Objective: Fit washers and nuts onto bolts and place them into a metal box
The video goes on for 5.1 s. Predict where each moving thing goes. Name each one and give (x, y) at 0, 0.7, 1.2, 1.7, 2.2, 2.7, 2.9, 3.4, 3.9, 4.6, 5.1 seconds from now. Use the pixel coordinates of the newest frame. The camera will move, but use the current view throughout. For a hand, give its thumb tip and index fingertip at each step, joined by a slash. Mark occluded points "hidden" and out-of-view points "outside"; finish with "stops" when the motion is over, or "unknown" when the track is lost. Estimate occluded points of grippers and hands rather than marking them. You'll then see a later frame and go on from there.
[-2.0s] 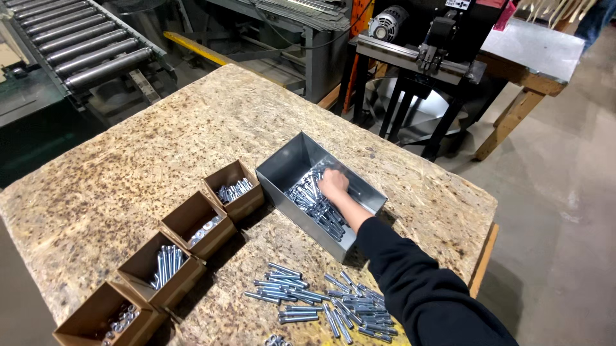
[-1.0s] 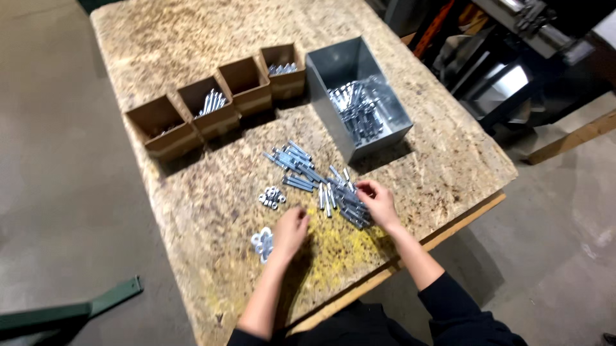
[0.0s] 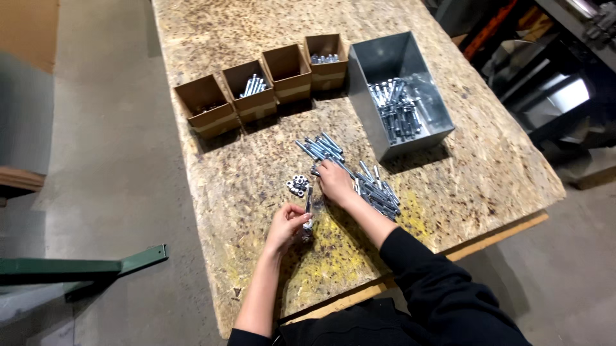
long steel bolt: (321, 175) (334, 182) (341, 198) (332, 203) (337, 205) (336, 207) (334, 208) (324, 206) (335, 202) stops
steel spacer sleeve: (309, 200) (292, 204) (305, 201) (323, 204) (338, 206) (336, 207) (334, 208) (324, 206) (335, 202) stops
flat steel washer: hidden hidden hidden hidden (291, 219) (292, 220) (291, 220) (309, 204) (327, 197) (325, 200) (323, 203)
steel hex nut: hidden hidden hidden hidden hidden hidden hidden hidden (302, 191) (315, 197) (320, 203)
left hand: (311, 216)/(304, 211) (302, 210)/(298, 204) (309, 203)/(304, 200) (327, 208)/(325, 204) (295, 227)/(287, 217) (291, 222)/(284, 223) (287, 219)/(283, 220) (306, 205)/(310, 196) (301, 203)/(302, 191) (316, 202)/(315, 194) (320, 203)/(319, 207)
right hand: (319, 178)/(318, 172) (336, 178)/(336, 167) (353, 197)/(356, 189) (339, 205)/(339, 197) (353, 203)/(346, 204) (351, 205)/(345, 206) (349, 206)/(343, 208) (340, 207)/(338, 208) (349, 203)/(347, 203) stops

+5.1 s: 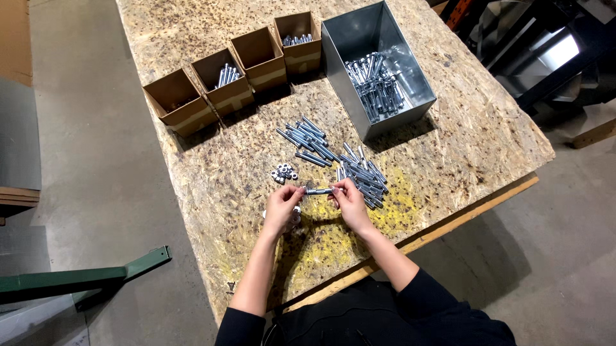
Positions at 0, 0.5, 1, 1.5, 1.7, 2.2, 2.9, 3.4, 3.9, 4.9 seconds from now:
left hand: (304, 191)/(303, 195) (301, 186)/(302, 198) (298, 188)/(304, 196) (299, 187)/(306, 202) (302, 189)/(306, 201) (297, 193)/(300, 182) (307, 200)/(304, 192) (299, 192)/(300, 201) (309, 199)/(308, 194) (305, 195)/(306, 194)

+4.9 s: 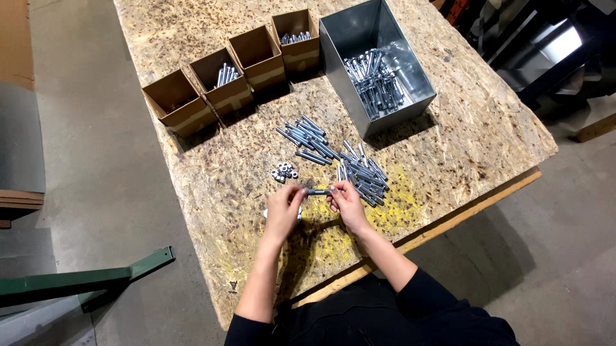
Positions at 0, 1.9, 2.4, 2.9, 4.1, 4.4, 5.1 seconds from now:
long steel bolt: (319, 192) (366, 62) (368, 56) hidden hidden hidden hidden
steel spacer sleeve: (320, 192) (366, 62) hidden hidden hidden hidden hidden
steel spacer sleeve: hidden hidden hidden (340, 174) (333, 182) (296, 198) (259, 201)
left hand: (305, 193)/(305, 192) (276, 191)/(282, 196) unknown
right hand: (333, 188)/(332, 187) (361, 62)/(368, 69) (363, 61)/(369, 64) (393, 69)/(392, 65) (341, 185)/(339, 180) (310, 166)/(307, 156) (312, 151)/(308, 144)

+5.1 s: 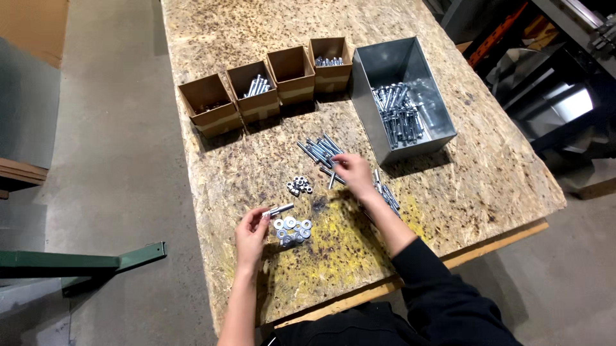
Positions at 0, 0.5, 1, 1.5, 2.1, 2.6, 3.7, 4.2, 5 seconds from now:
long steel bolt: (332, 177) (343, 193) (342, 195) (328, 211) (339, 208) (331, 208) stops
steel spacer sleeve: (278, 210) (312, 199) (319, 201) (327, 210) (342, 208) (334, 208) stops
flat steel washer: hidden hidden hidden hidden (307, 222) (320, 202) (323, 204) stops
left hand: (267, 218)/(265, 211) (298, 207)/(298, 200) (303, 208)/(303, 201) (318, 215)/(317, 205) (310, 229)/(303, 224) (317, 205)/(320, 197) (311, 206)/(307, 199) (314, 205)/(315, 203) (317, 206)/(320, 199)
right hand: (334, 169)/(330, 161) (363, 193)/(362, 185) (363, 194)/(363, 187) (338, 211)/(335, 206) (357, 211)/(354, 208) (348, 215)/(346, 212) stops

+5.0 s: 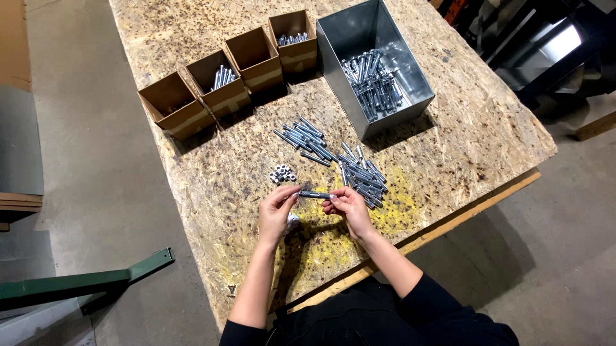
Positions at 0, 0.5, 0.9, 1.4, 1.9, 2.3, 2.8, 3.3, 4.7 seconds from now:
left hand: (297, 195)/(299, 187) (291, 194)/(297, 197) (293, 198)/(297, 200) (299, 198)/(299, 189) (301, 194)/(298, 184) (303, 196)/(308, 192) (302, 196)/(305, 187) (295, 191)/(297, 192) (296, 197)/(298, 203)

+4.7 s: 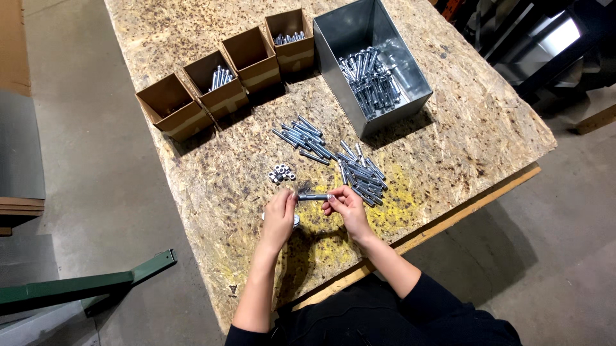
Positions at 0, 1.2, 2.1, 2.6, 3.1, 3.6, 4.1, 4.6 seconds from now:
long steel bolt: (314, 197) (314, 194) (397, 79) (398, 82) hidden hidden hidden hidden
steel spacer sleeve: (316, 197) (315, 194) (397, 79) (398, 82) hidden hidden hidden hidden
right hand: (329, 198)/(328, 194) (326, 197)/(325, 195) (403, 84)/(402, 88) (396, 92)/(400, 93) (398, 80)/(397, 78) (362, 159)/(357, 155) (328, 164)/(325, 159) (295, 132)/(295, 124)

